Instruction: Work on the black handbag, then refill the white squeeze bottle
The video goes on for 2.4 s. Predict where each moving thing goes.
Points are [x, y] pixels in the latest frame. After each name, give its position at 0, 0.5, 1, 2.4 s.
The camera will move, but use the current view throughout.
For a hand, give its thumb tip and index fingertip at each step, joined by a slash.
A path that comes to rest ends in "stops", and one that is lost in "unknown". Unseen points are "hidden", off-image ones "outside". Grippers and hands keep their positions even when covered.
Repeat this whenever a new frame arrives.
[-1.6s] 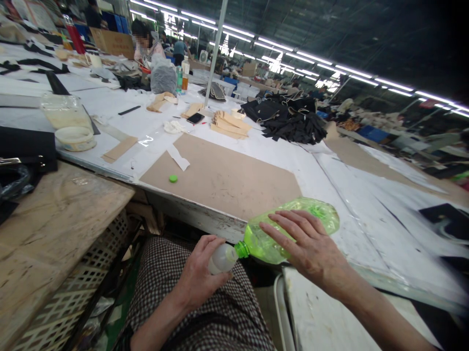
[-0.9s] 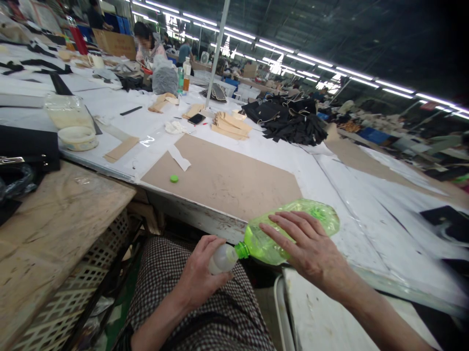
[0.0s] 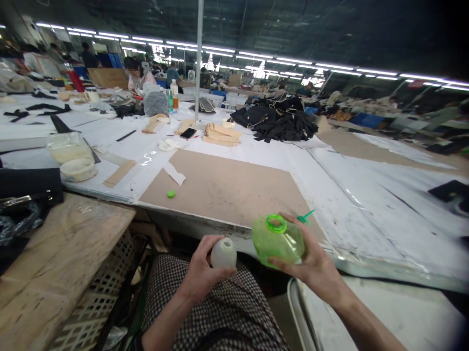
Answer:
large green plastic bottle: [278, 241] [329, 279] [358, 302] [299, 270]
white squeeze bottle: [224, 254] [227, 194] [237, 192] [237, 192]
round green bottle cap: [171, 194] [171, 194] [171, 194] [278, 238]
left hand: [233, 268]/[226, 240] [234, 198]/[221, 186] [234, 192]/[220, 180] [306, 248]/[296, 238]
right hand: [273, 255]/[282, 218] [328, 286]/[338, 250] [358, 302]/[371, 277] [295, 292]/[308, 252]

